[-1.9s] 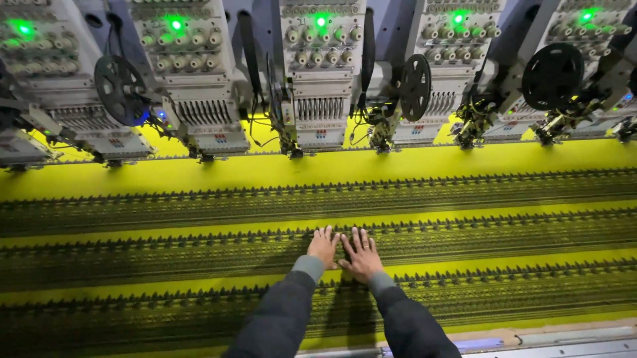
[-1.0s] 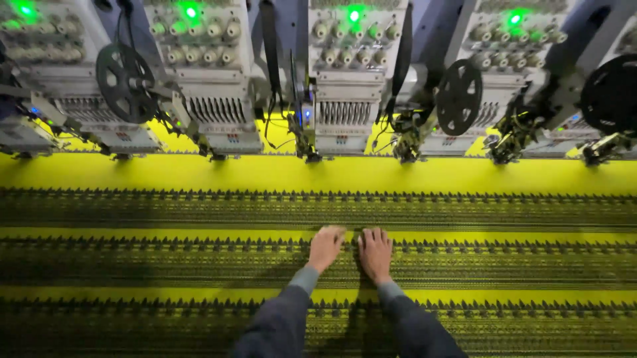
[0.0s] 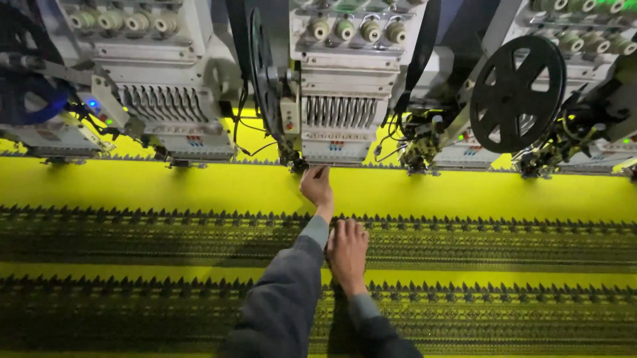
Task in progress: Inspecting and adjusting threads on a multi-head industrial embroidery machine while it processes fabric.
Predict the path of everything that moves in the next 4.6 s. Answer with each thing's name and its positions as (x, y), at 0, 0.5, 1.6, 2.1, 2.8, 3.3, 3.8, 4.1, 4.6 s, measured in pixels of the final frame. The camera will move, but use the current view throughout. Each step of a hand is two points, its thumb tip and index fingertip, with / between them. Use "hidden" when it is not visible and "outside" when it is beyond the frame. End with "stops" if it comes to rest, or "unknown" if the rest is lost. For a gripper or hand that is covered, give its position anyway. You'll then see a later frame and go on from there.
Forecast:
bunch of loose pale thread: hidden hidden hidden hidden (341, 235) (334, 239) (318, 219) (315, 218) (321, 217)
left hand: (327, 168)/(325, 167) (318, 178)/(319, 189) (329, 169)/(335, 176) (334, 162)/(340, 161) (324, 242)/(323, 243) (302, 192)/(302, 187) (302, 185)/(310, 187) (309, 177)/(307, 182) (305, 193)/(308, 200)
right hand: (333, 232)/(337, 233) (339, 224)/(342, 223) (328, 243)/(320, 239) (332, 240)/(326, 235) (347, 240)/(339, 237) (340, 246)/(336, 243) (322, 215)/(315, 211) (320, 215)/(313, 209) (326, 212)/(320, 207)

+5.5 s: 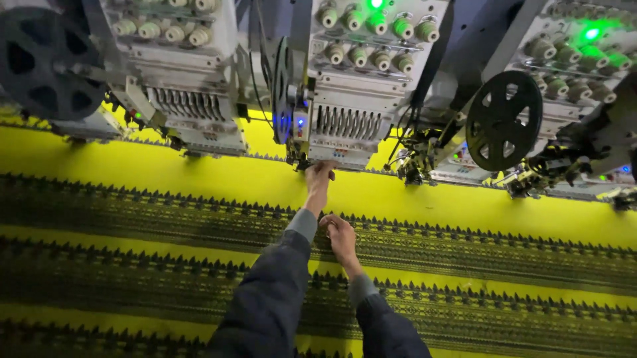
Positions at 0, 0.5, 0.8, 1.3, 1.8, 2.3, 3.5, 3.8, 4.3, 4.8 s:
bunch of loose pale thread: (325, 228) (335, 237) (320, 230) (333, 240) (334, 236) (333, 232) (307, 215) (277, 207) (256, 210) (256, 217)
left hand: (333, 166)/(337, 171) (346, 221)/(350, 230) (309, 209)/(311, 209) (295, 167)/(293, 165) (295, 162)/(291, 163) (298, 196)/(300, 200) (293, 158)/(293, 160) (274, 197)/(278, 196) (251, 203)/(255, 202) (252, 207)/(255, 206)
right hand: (331, 226)/(319, 222) (325, 243)/(322, 247) (322, 232)/(314, 229) (322, 244)/(319, 243) (320, 237)/(318, 240) (318, 227)/(312, 224) (299, 212)/(292, 208) (285, 204)/(274, 200) (267, 203)/(257, 200) (263, 210)/(255, 205)

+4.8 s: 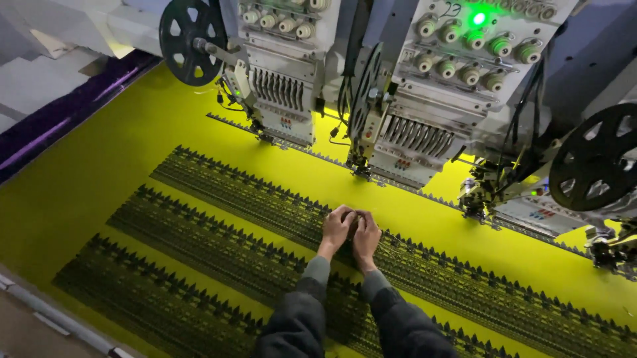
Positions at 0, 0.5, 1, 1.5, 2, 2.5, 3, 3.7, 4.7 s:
bunch of loose pale thread: (354, 222) (357, 220) (298, 186) (291, 177) (293, 177) (296, 180) (294, 180) (292, 180) (338, 287)
left hand: (354, 212)/(355, 212) (359, 213)/(359, 213) (294, 178)/(297, 181) (265, 153)/(268, 152) (276, 139)/(276, 137) (266, 154)/(268, 154) (267, 168)/(268, 169) (271, 132)/(274, 130) (334, 294)/(340, 298)
right hand: (363, 217)/(356, 210) (364, 217)/(358, 210) (302, 184)/(295, 179) (278, 155)/(272, 149) (280, 154)/(278, 147) (283, 154)/(281, 148) (268, 154)/(265, 151) (271, 158)/(268, 154) (343, 289)/(342, 273)

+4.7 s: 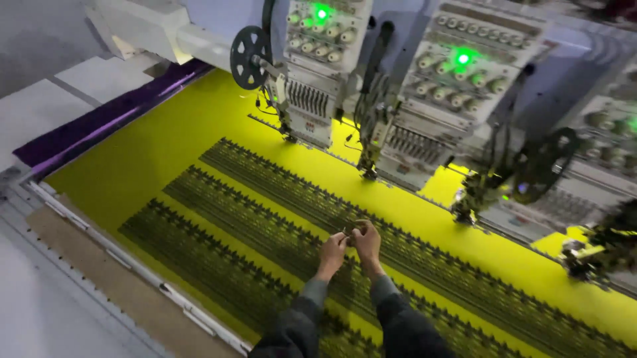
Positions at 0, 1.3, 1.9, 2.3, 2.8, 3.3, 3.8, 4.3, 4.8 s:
left hand: (347, 241)/(351, 246) (387, 209)/(392, 206) (401, 238)/(412, 222) (418, 255)/(427, 240) (440, 317)/(471, 307) outside outside outside outside
right hand: (354, 232)/(354, 223) (388, 215)/(382, 218) (412, 236)/(415, 240) (426, 251)/(427, 249) (458, 316)/(466, 312) outside outside outside outside

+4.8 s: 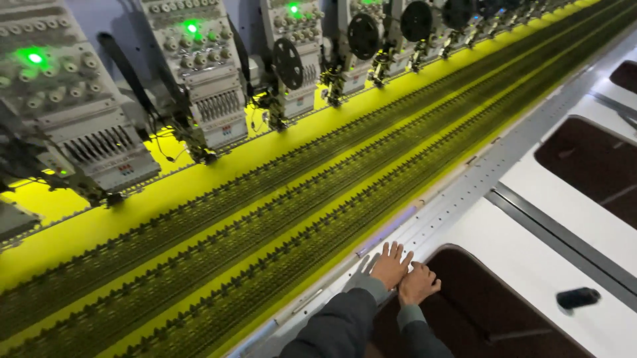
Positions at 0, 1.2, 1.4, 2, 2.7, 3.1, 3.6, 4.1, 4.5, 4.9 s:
left hand: (404, 272)/(414, 251) (303, 196)/(297, 182) (295, 195)/(289, 176) (293, 194)/(286, 173) (301, 194)/(295, 172) (299, 183)/(292, 163) (280, 176)/(273, 166) (255, 171)/(255, 166) (249, 155)/(247, 156) (243, 153)/(250, 153)
right hand: (411, 267)/(412, 262) (303, 198)/(306, 183) (298, 197)/(296, 178) (294, 193)/(289, 176) (306, 191)/(301, 175) (300, 181)/(297, 162) (285, 179)/(286, 163) (274, 192)/(272, 175) stops

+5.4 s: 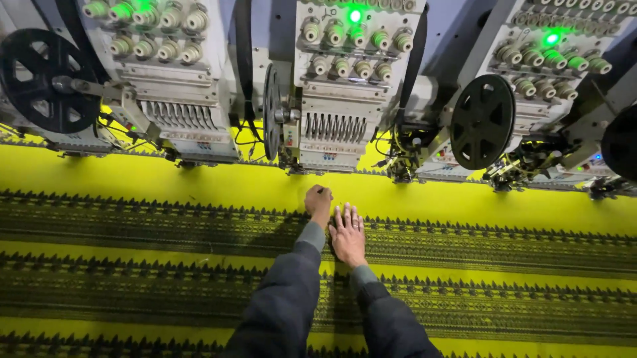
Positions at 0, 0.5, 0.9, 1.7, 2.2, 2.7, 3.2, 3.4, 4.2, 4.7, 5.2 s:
left hand: (325, 191)/(328, 195) (326, 199)/(326, 205) (331, 194)/(331, 202) (322, 172)/(323, 177) (331, 174)/(336, 177) (344, 224)/(347, 225) (339, 174)/(343, 175) (338, 165)/(339, 164) (388, 201)/(390, 199) (412, 180)/(403, 185) (415, 172)/(414, 172)
right hand: (328, 227)/(336, 207) (344, 210)/(341, 203) (332, 178)/(330, 176) (340, 211)/(337, 205) (340, 212)/(336, 209) (343, 198)/(336, 197) (340, 212)/(333, 208) (340, 207)/(329, 204) (408, 235)/(398, 229) (408, 244)/(400, 241) (402, 242)/(400, 238)

